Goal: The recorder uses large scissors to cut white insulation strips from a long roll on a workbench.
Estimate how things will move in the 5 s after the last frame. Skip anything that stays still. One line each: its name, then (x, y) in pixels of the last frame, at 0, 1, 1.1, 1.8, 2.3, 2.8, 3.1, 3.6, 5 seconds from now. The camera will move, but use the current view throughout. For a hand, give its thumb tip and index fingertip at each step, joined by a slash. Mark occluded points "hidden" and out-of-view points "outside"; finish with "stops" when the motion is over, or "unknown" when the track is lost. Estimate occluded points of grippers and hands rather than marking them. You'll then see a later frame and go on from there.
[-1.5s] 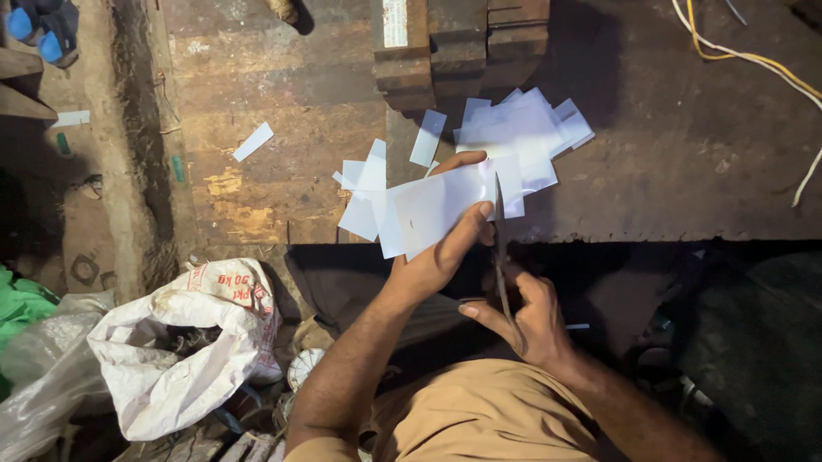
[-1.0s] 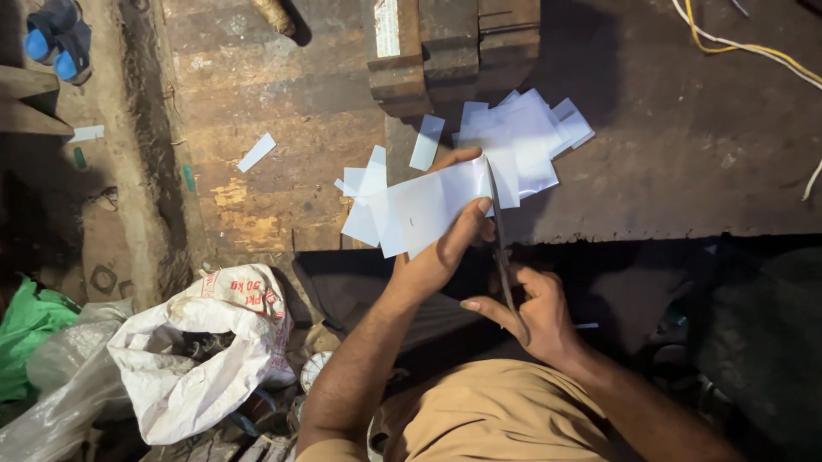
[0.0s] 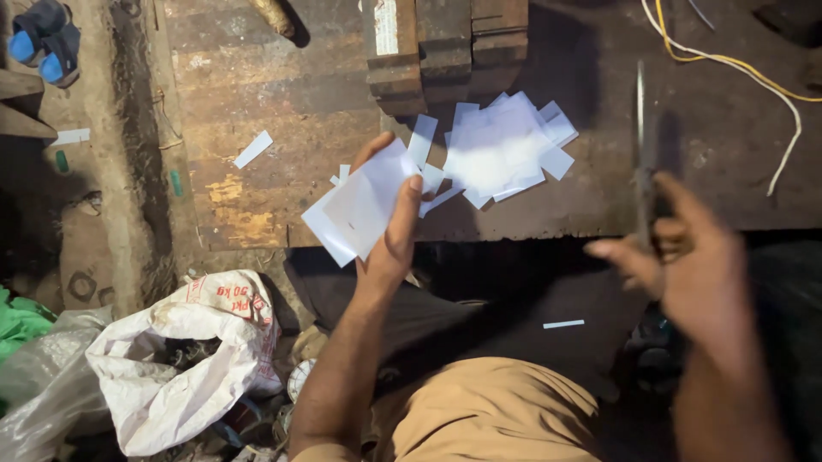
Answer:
large metal scissors: (643, 180) (694, 157) (694, 157) (694, 157) (694, 157) (694, 157) (694, 157) (694, 157) (515, 283)
stack of white insulation sheets: (363, 201) (437, 189) (444, 185) (540, 143) (477, 181) (460, 181) (459, 218) (481, 244) (468, 194)
large pile of white insulation pieces: (505, 148) (526, 148) (524, 145) (602, 136) (587, 105) (578, 78) stops
left hand: (420, 180)/(390, 136) (488, 163)/(463, 117) (494, 160)/(471, 114) (585, 129)/(571, 76) (528, 165)/(515, 119) (513, 164)/(491, 115) (511, 219)/(502, 168) (508, 255)/(506, 206) (483, 206)/(479, 160)
right hand: (607, 248)/(650, 183) (539, 188)/(594, 117) (540, 190)/(597, 114) (590, 212)/(635, 161) (548, 210)/(563, 163) (544, 201)/(548, 160) (554, 197)/(555, 170) (537, 226)/(536, 210) (495, 339)/(500, 315)

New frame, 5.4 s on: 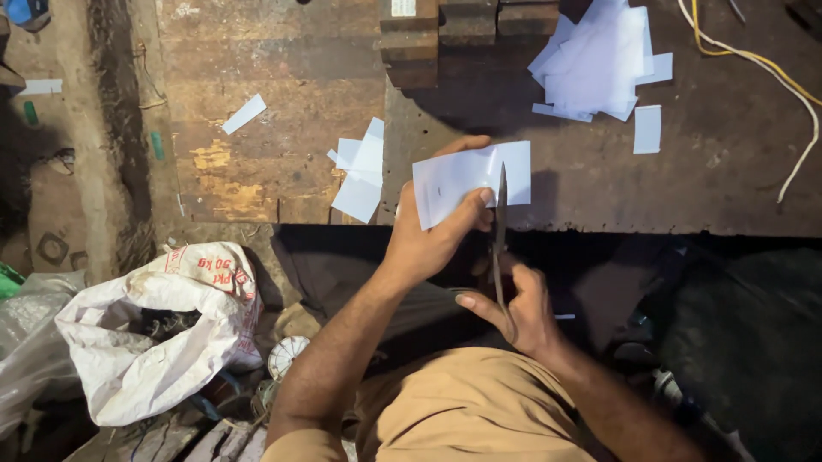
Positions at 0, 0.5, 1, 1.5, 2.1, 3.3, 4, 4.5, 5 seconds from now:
large metal scissors: (498, 250) (497, 245) (495, 244) (493, 237) (492, 234) (604, 201) (517, 259) (485, 251) (484, 241)
stack of white insulation sheets: (470, 181) (469, 178) (468, 177) (461, 175) (449, 179) (477, 243) (466, 188) (469, 182) (456, 177)
left hand: (489, 193)/(486, 145) (488, 191)/(486, 142) (488, 190)/(484, 141) (485, 188)/(478, 138) (483, 186)/(477, 137) (486, 259)/(490, 214) (468, 203)/(463, 156) (478, 198)/(472, 149) (473, 191)/(467, 144)
right hand: (464, 301)/(483, 277) (462, 297)/(482, 270) (460, 294)/(480, 269) (462, 289)/(486, 284) (463, 288)/(489, 291) (515, 236)/(531, 219) (485, 306)/(492, 285) (450, 305)/(470, 275) (451, 295)/(480, 297)

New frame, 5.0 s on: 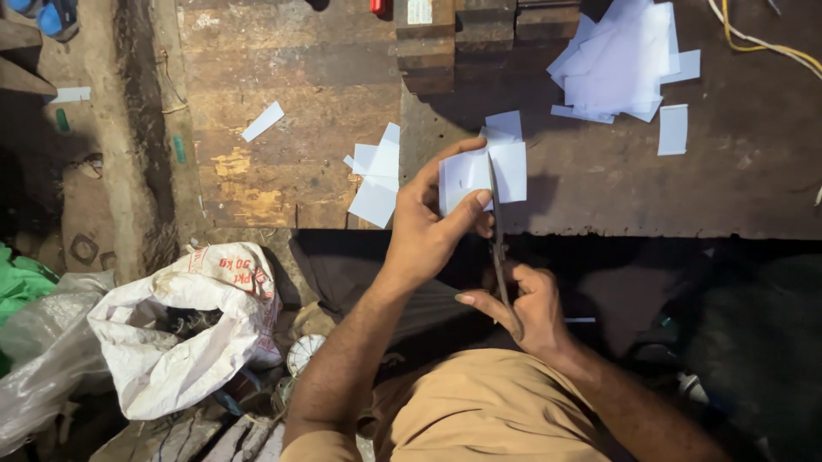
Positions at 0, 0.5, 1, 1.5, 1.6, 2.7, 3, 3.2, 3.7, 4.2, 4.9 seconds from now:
large metal scissors: (498, 244) (498, 239) (495, 233) (595, 215) (578, 209) (696, 166) (702, 169) (704, 172) (697, 168) (649, 161) (621, 199)
stack of white insulation sheets: (470, 180) (468, 177) (465, 174) (480, 245) (485, 252) (557, 197) (557, 199) (559, 196) (556, 198) (536, 220) (519, 243)
small bunch of white insulation pieces: (503, 131) (503, 131) (503, 131) (503, 131) (503, 131) (503, 131) (510, 142) (518, 125) (518, 113) stops
white rectangular insulation piece: hidden hidden hidden (304, 168) (304, 168) (487, 140) (499, 132) (509, 111) hidden hidden hidden
left hand: (488, 195)/(482, 146) (490, 190)/(485, 139) (487, 189)/(481, 138) (493, 265)/(489, 185) (497, 275)/(493, 186) (481, 158)/(480, 115) (495, 171)/(487, 136) (505, 160)/(502, 129) (497, 178)/(500, 153) (527, 225)/(534, 179) (518, 240)/(521, 218)
right hand: (465, 298)/(494, 301) (465, 296)/(496, 297) (464, 292)/(491, 289) (516, 244)/(536, 214) (511, 248)/(527, 221) (585, 198)/(615, 179) (584, 200)/(615, 181) (585, 199)/(615, 180) (584, 199)/(612, 180) (555, 212)/(576, 186) (536, 242)/(554, 219)

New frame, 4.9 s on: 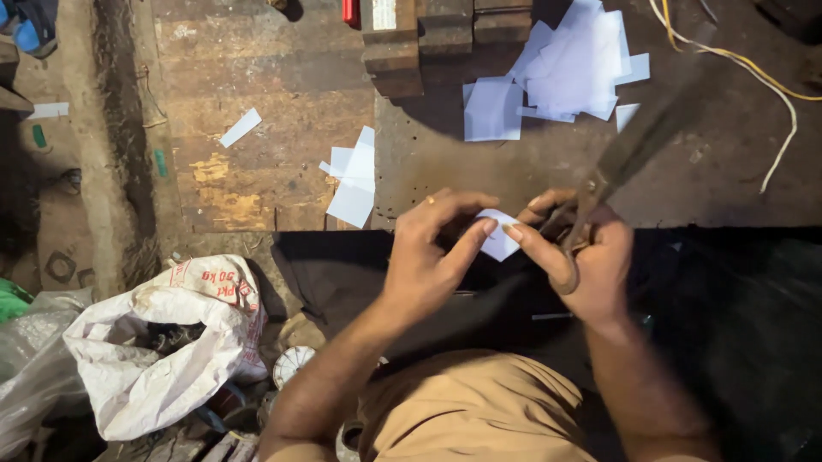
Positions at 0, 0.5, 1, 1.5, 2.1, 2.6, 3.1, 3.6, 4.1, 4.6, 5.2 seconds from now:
large metal scissors: (595, 187) (590, 184) (618, 186) (625, 183) (612, 176) (606, 178) (599, 181) (606, 177) (610, 201) (509, 268) (508, 263)
stack of white insulation sheets: (500, 234) (505, 231) (522, 235) (526, 236) (524, 236) (520, 238) (517, 238) (511, 226) (500, 203) (500, 173) (498, 174)
left hand: (498, 230)/(499, 207) (493, 237)/(492, 219) (488, 233)/(498, 223) (493, 238)/(503, 229) (496, 244)/(504, 220) (493, 242)/(501, 229) (500, 246)/(501, 226) (503, 243)/(497, 194) (495, 225)/(497, 199) (494, 195)/(499, 169) (492, 196)/(496, 172)
right hand: (516, 233)/(532, 210) (518, 227)/(535, 202) (527, 230)/(549, 207) (531, 231)/(552, 204) (528, 229)/(546, 202) (523, 233)/(540, 204) (519, 233)/(537, 206) (526, 230)/(540, 203) (524, 245)/(537, 228) (476, 321)/(494, 306) (476, 313)/(492, 302)

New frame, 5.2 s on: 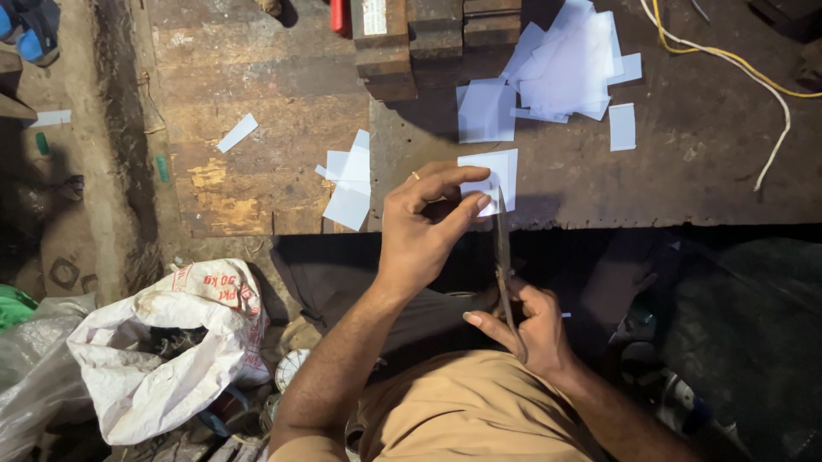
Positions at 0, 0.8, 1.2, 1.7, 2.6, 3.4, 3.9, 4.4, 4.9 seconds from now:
large metal scissors: (502, 267) (504, 263) (507, 260) (515, 261) (529, 264) (618, 245) (727, 159) (736, 144) (738, 145)
stack of white insulation sheets: (488, 181) (485, 179) (490, 187) (500, 201) (476, 131) (464, 144) (455, 137) stops
small bunch of white insulation pieces: (485, 112) (485, 112) (485, 112) (485, 112) (485, 112) (485, 112) (483, 117) (497, 130) (499, 131)
left hand: (483, 203)/(486, 179) (483, 201)/(484, 175) (488, 208)/(489, 182) (498, 220)/(499, 192) (481, 142)/(466, 108) (469, 179)/(461, 150) (453, 165)/(461, 130) (444, 177)/(486, 146) (456, 172)/(453, 138)
right hand: (472, 318)/(488, 307) (476, 313)/(493, 309) (477, 309)/(497, 303) (481, 311)/(498, 301) (488, 307)/(506, 302) (556, 260)/(568, 261) (652, 172)/(665, 183) stops

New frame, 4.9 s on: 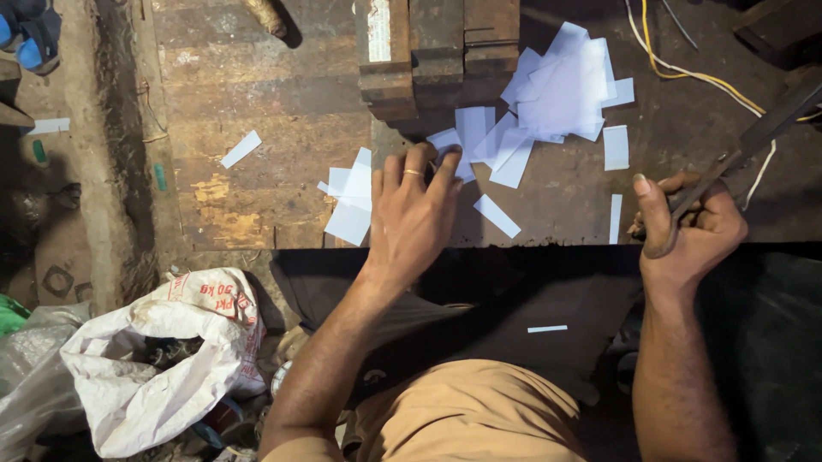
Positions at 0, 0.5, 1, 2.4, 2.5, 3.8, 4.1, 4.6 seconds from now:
large metal scissors: (728, 162) (727, 160) (730, 156) (727, 153) (726, 155) (684, 145) stops
stack of white insulation sheets: (451, 153) (468, 137) hidden hidden hidden hidden hidden hidden
small bunch of white insulation pieces: (498, 144) (499, 143) (500, 131) (512, 121) stops
left hand: (456, 183)/(453, 150) (469, 175)/(472, 138) (505, 168)/(486, 125) (471, 271)/(456, 253) (441, 241)/(431, 214) (449, 191)/(440, 175) (451, 174)/(442, 158) (455, 216)/(439, 182)
right hand: (646, 184)/(657, 197) (646, 186)/(656, 197) (643, 180)/(655, 193) (644, 180)/(656, 189) (643, 180)/(657, 188) (597, 283)/(603, 267) (438, 257)/(443, 244) (415, 235)/(420, 227)

